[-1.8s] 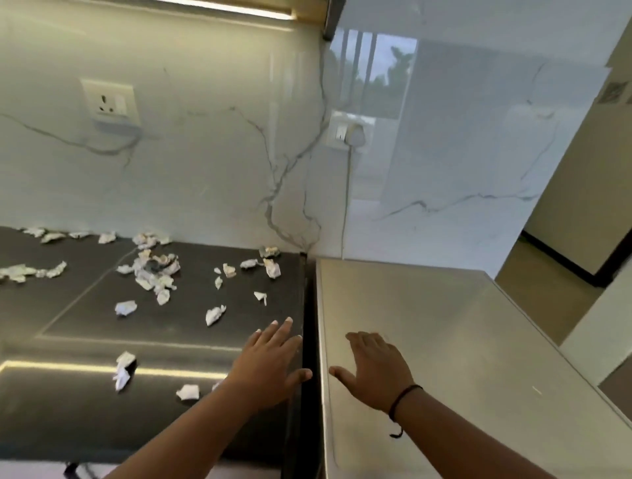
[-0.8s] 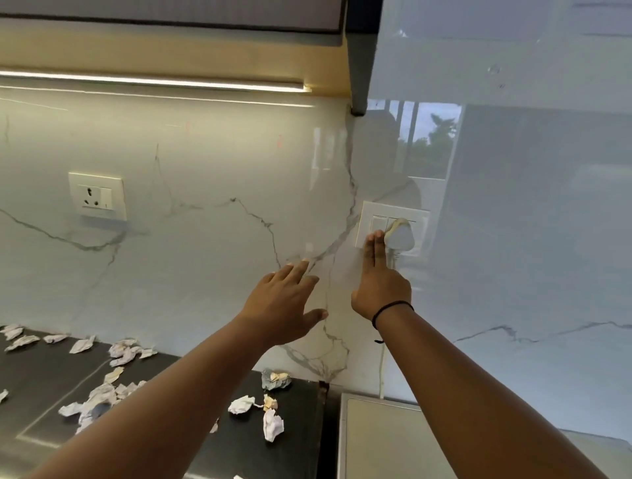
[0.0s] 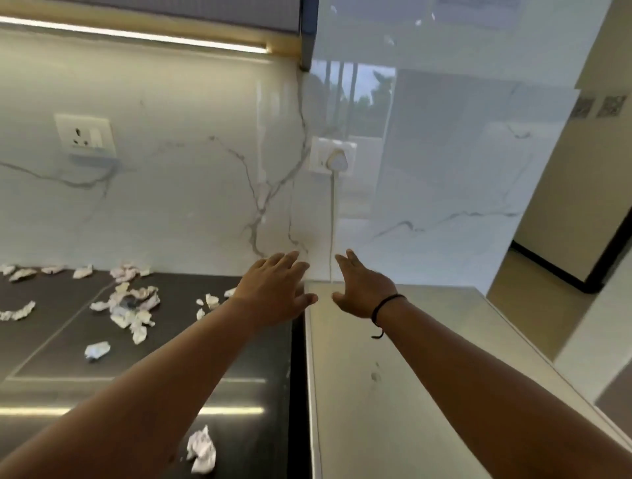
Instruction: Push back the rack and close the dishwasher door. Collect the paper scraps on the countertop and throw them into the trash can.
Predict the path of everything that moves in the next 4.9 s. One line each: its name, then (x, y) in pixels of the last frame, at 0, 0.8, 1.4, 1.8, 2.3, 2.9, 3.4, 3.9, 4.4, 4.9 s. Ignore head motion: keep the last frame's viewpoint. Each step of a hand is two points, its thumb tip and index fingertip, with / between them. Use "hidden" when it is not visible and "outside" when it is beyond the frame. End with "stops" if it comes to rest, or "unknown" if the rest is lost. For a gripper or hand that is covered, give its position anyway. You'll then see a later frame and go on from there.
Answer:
bunch of crumpled paper scraps: (201, 449) (201, 449) (201, 449) (201, 449) (201, 449) (201, 449) (201, 449) (201, 449) (179, 448) (196, 368)
left hand: (319, 293)/(310, 256) outside outside outside outside/(352, 477) outside/(357, 459) outside/(359, 460) (302, 476)/(287, 433) (96, 431)/(67, 406) (110, 398)/(122, 388)
right hand: (333, 292)/(338, 252) outside outside/(487, 472) outside/(487, 469) outside/(488, 468) outside/(484, 464) outside/(493, 462) outside/(381, 428) (156, 471)/(176, 420) (174, 370)/(218, 332)

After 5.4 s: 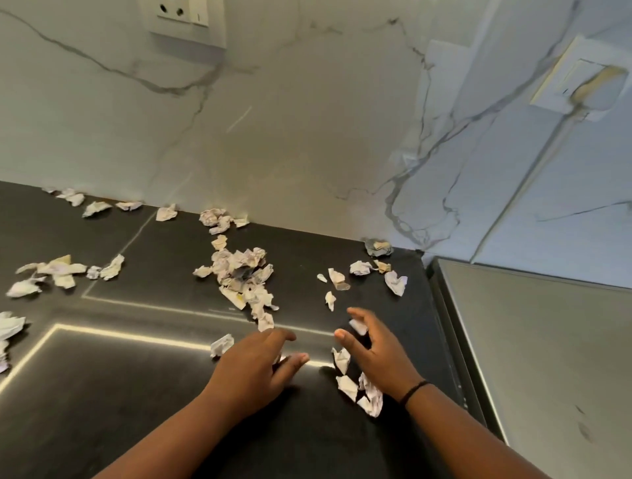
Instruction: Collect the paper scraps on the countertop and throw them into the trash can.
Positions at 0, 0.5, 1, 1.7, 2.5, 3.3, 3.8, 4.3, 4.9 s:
bunch of crumpled paper scraps: (357, 385) (367, 378) (375, 378) (364, 398) outside outside hidden hidden hidden
bunch of crumpled paper scraps: (380, 266) (379, 269) (378, 275) (389, 317) outside outside hidden hidden hidden
left hand: (308, 356)/(297, 335) (392, 409)/(379, 329) (389, 382)/(390, 373) (381, 395)/(355, 395) outside outside outside outside (122, 372)/(93, 322)
right hand: (337, 333)/(343, 312) (361, 270)/(362, 240) (366, 269)/(357, 267) (371, 311)/(387, 319) outside outside outside outside (265, 329)/(325, 280)

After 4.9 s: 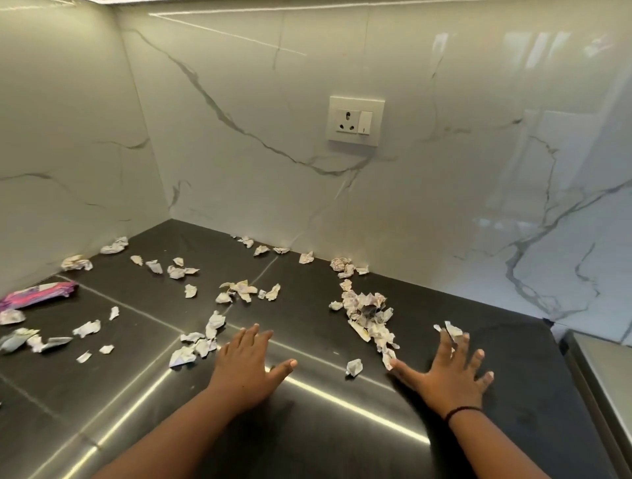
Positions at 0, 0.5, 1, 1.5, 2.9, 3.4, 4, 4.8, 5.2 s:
large bunch of crumpled paper scraps: (368, 318) (369, 317) (367, 313) (348, 315) outside outside outside hidden hidden
left hand: (299, 360)/(272, 325) (359, 311)/(351, 281) (369, 303)/(367, 303) (344, 305)/(337, 306) outside outside outside (122, 456)/(123, 428) (203, 367)/(168, 329)
right hand: (394, 358)/(445, 328) (358, 364)/(377, 308) (352, 317)/(375, 291) (353, 321)/(356, 322) outside outside outside (237, 429)/(245, 433) (338, 319)/(362, 306)

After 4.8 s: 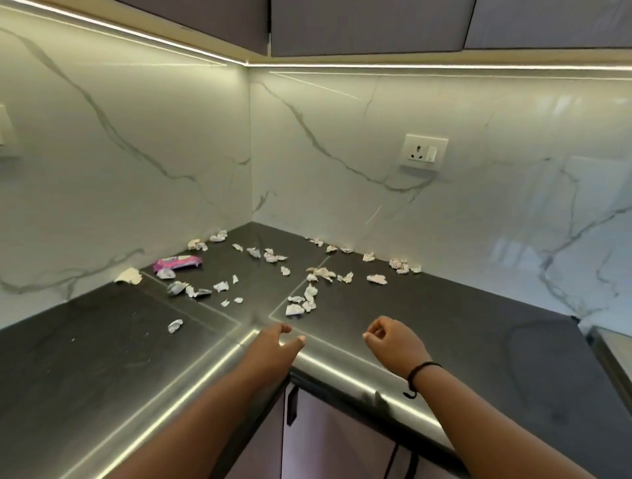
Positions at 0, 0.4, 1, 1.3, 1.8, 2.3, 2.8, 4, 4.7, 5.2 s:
bunch of white paper scraps: (320, 276) (320, 276) (330, 272) (335, 271) (347, 272) (349, 272) (359, 264) (345, 272) (308, 348) outside
left hand: (304, 335)/(292, 328) (318, 311)/(285, 289) (340, 279)/(316, 252) (346, 274)/(334, 251) (351, 277)/(346, 256) (348, 274)/(346, 263) (348, 271)/(345, 251) (342, 277)/(333, 279) (296, 352)/(291, 357) outside
right hand: (365, 333)/(370, 338) (406, 296)/(422, 290) (390, 263)/(404, 260) (359, 261)/(362, 261) (319, 248)/(315, 243) (328, 250)/(328, 249) (376, 276)/(368, 256) (348, 280)/(355, 290) (312, 333)/(310, 341) unknown

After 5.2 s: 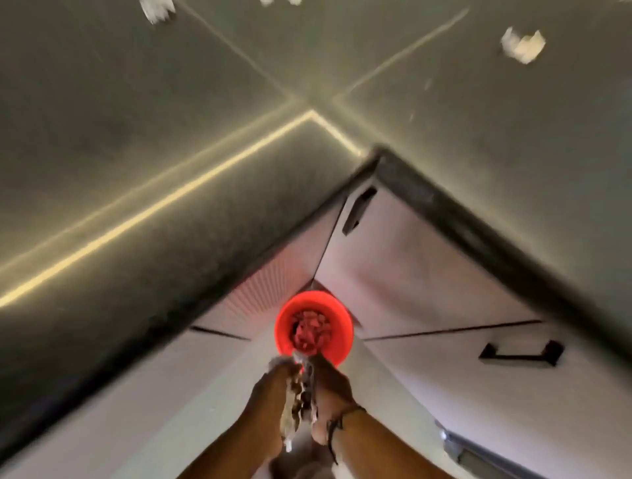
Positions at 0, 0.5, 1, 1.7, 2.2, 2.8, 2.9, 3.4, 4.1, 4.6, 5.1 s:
bunch of white paper scraps: (300, 395) (315, 333) (315, 333) hidden hidden hidden hidden hidden hidden hidden hidden
bunch of grey and white paper scraps: outside outside outside outside outside outside outside outside outside (303, 8) (306, 52)
left hand: (301, 353)/(310, 367) (301, 309)/(296, 324) (342, 348)/(322, 340) (309, 75)/(292, 45) outside outside outside outside outside outside outside

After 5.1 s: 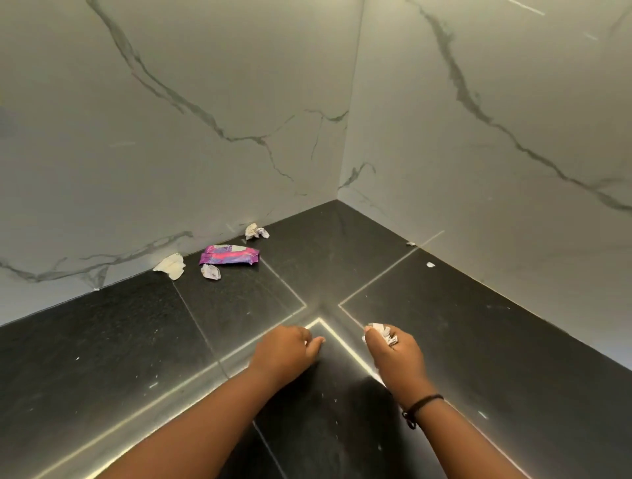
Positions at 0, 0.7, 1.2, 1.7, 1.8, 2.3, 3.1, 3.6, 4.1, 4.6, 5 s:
bunch of grey and white paper scraps: (286, 416) outside outside outside hidden hidden hidden hidden hidden hidden hidden
bunch of crumpled paper scraps: (381, 335) outside outside outside hidden hidden hidden hidden hidden hidden hidden
pink and purple wrapper: (230, 256) (230, 256) (230, 256) (230, 256) (230, 256) (230, 256) (230, 256) (230, 256) (241, 249) (273, 260) (312, 274)
left hand: (324, 332)/(307, 352) outside outside outside outside outside (206, 412)/(186, 397) (194, 302)/(139, 272) (250, 275)/(223, 236) (285, 302)/(284, 277) (315, 274)/(336, 266)
right hand: (366, 334)/(379, 353) outside outside outside outside outside (327, 433)/(349, 395) (252, 322)/(293, 281) (235, 229)/(249, 225) (265, 287)/(265, 296) (315, 256)/(307, 249)

